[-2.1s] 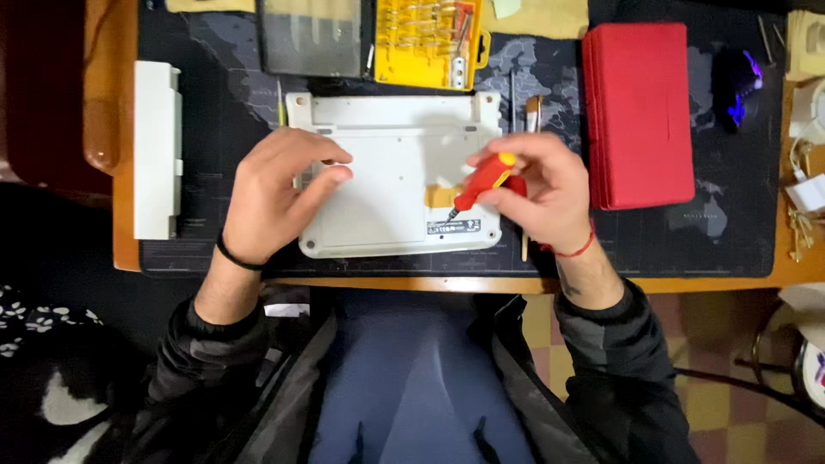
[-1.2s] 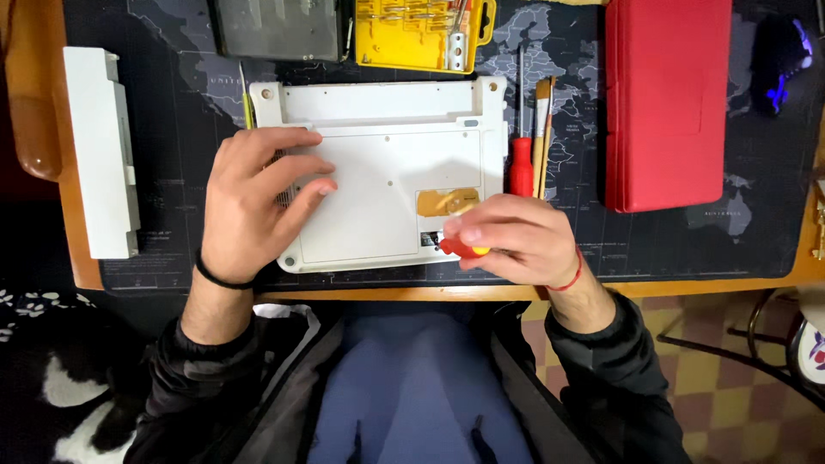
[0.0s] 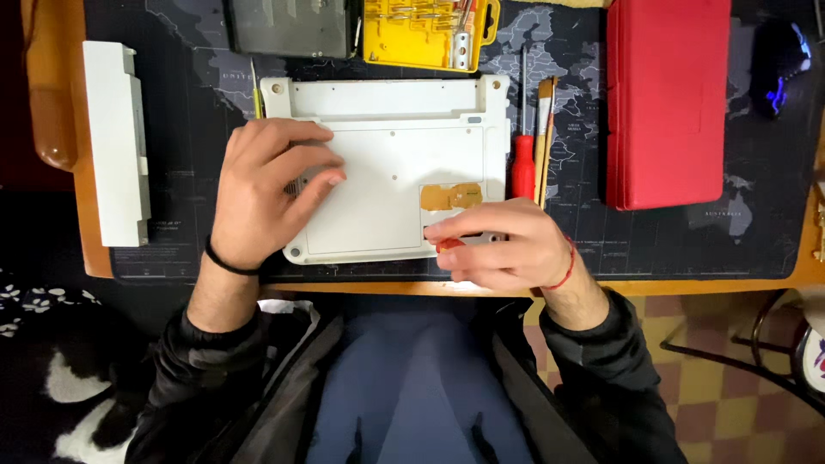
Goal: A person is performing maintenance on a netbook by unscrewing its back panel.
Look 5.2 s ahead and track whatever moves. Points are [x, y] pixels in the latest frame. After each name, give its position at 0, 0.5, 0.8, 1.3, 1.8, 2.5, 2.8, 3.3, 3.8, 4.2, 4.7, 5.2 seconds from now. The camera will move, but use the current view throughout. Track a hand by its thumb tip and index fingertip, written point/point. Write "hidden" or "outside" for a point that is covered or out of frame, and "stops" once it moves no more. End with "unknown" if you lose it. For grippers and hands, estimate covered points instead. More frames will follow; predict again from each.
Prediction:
red and yellow screwdriver: [450, 250] [448, 254] [448, 257] [448, 253] [451, 250] [450, 248] [447, 245] [447, 249] [448, 255] [487, 231] [504, 193] [487, 169]
small metal screwdriver bit: hidden hidden hidden hidden hidden hidden hidden hidden hidden hidden [443, 224] [415, 191]
right hand: [452, 263]/[440, 265] [435, 278]/[437, 257] [446, 262]/[437, 260] [442, 267]/[443, 252] [463, 260]/[440, 272] [448, 280]/[443, 267] [458, 260]/[437, 260] [449, 277]/[437, 271] [439, 257]/[442, 254] [492, 245]/[498, 228] [508, 209]/[536, 164] [482, 179]/[524, 140]

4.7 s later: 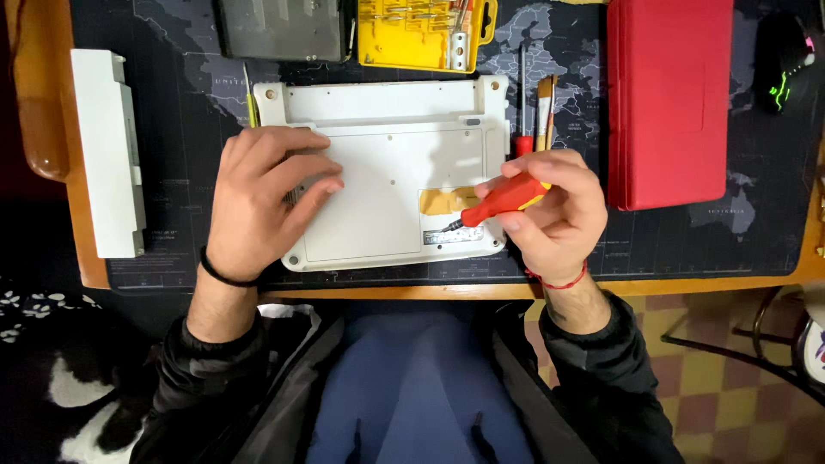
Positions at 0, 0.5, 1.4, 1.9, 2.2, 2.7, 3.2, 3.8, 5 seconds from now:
red and yellow screwdriver: [505, 198] [487, 173] [468, 173] [445, 118] [428, 85] [418, 95] [418, 98] [399, 115] [396, 119]
small metal screwdriver bit: [443, 231] [414, 196] [387, 204] [393, 169] [388, 138] [383, 135] [383, 137] hidden hidden
left hand: [341, 177]/[335, 172] [337, 182]/[345, 166] [381, 202]/[387, 210] [315, 167]/[320, 151] [281, 152]/[295, 135] [307, 162]/[313, 148] stops
right hand: [509, 214]/[538, 169] [482, 183]/[524, 143] [445, 195]/[464, 138] [428, 138]/[460, 41] [422, 101]/[440, 39] [411, 117]/[422, 52] [412, 122]/[423, 62] [396, 128]/[391, 83] [392, 125]/[387, 88]

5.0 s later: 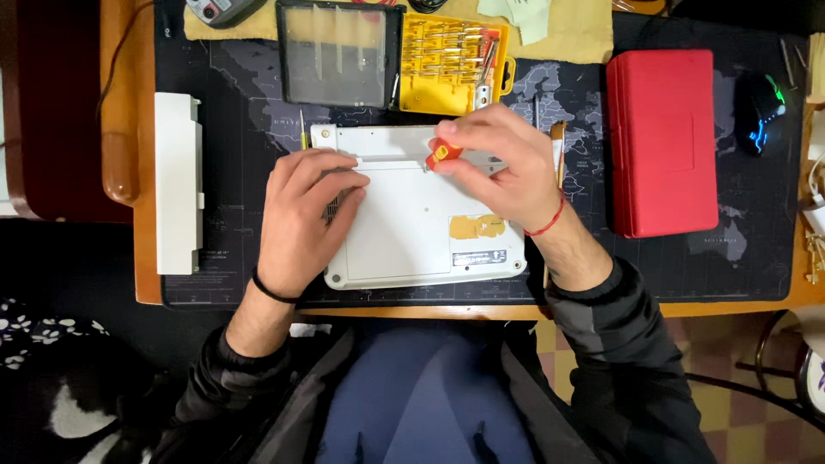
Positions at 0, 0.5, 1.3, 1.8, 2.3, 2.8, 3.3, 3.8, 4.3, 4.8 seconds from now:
right hand: [437, 159]/[438, 128] [454, 145]/[430, 129] [443, 155]/[424, 140] [435, 164]/[427, 140] [434, 167]/[426, 138] [429, 168]/[418, 144] [442, 155]/[424, 140] [440, 156]/[432, 137] [434, 164]/[432, 134] [441, 160]/[426, 146]

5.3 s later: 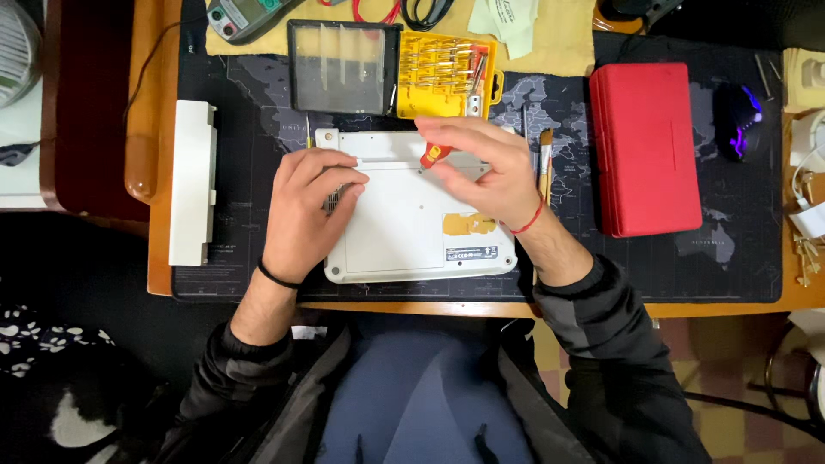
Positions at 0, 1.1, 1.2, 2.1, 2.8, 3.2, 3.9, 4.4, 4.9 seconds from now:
red and yellow screwdriver: [436, 153] [492, 137] [492, 140] [440, 200] [438, 200] [459, 161] [463, 154] stops
small metal screwdriver bit: hidden [444, 168] [445, 168] [433, 155] [407, 135] [393, 85] hidden hidden hidden
left hand: [357, 182]/[364, 177] [403, 194]/[409, 168] [425, 185]/[428, 159] [437, 162]/[431, 151] [401, 122]/[405, 119] [383, 81]/[381, 76] [387, 41]/[388, 50] [392, 35]/[392, 33] [380, 86]/[380, 97]
right hand: [428, 161]/[421, 136] [515, 118]/[504, 112] [518, 121]/[506, 121] [444, 201]/[425, 207] [437, 202]/[426, 208] [458, 154]/[450, 171] [462, 146]/[471, 166] stops

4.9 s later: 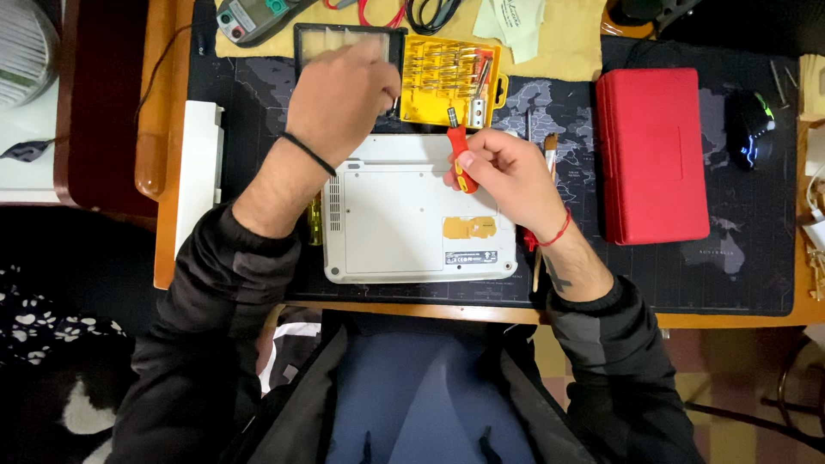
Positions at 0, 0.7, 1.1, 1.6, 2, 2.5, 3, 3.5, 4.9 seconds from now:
red and yellow screwdriver: [462, 160] [461, 159] [455, 146] [464, 148] [464, 151] [452, 167] [467, 163] [504, 144] [440, 180]
small metal screwdriver bit: hidden hidden [408, 114] [431, 141] [433, 137] [438, 149] [435, 144] [437, 163] [420, 205]
left hand: [384, 90]/[384, 101] [393, 100]/[383, 113] [404, 103]/[409, 100] [428, 136]/[433, 139] [433, 132]/[435, 137] [439, 147]/[440, 149] [432, 148]/[429, 140] [406, 142]/[398, 92] [370, 185]/[377, 179]
right hand: [461, 154]/[471, 173] [461, 154]/[472, 174] [454, 157]/[453, 135] [449, 160]/[457, 135] [450, 161]/[457, 140] [446, 175]/[447, 159] [449, 172]/[460, 151] [486, 162]/[523, 124] [429, 200]/[427, 157]

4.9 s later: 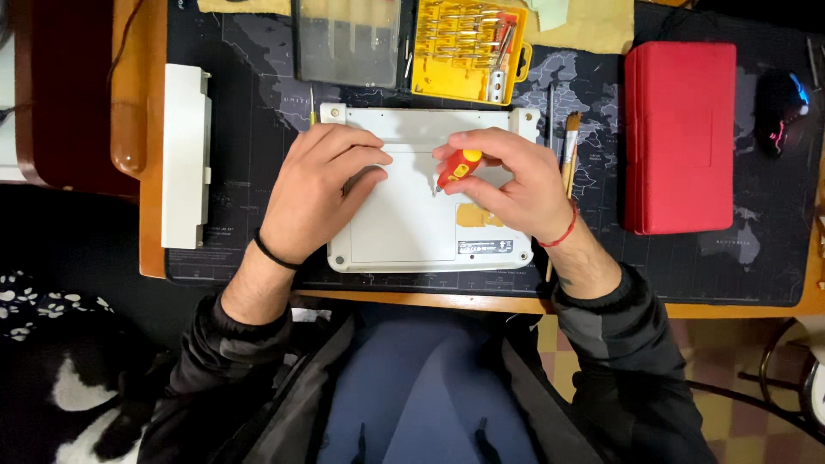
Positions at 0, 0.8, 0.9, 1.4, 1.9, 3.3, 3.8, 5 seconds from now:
red and yellow screwdriver: [459, 166] [460, 168] [459, 168] [461, 165] [462, 166] [448, 185] stops
right hand: [446, 187]/[447, 140] [445, 186]/[447, 142] [444, 186]/[447, 143] [441, 190]/[452, 142] [440, 191]/[456, 142] [451, 187]/[438, 163] [442, 189]/[439, 176] [455, 184]/[443, 169]

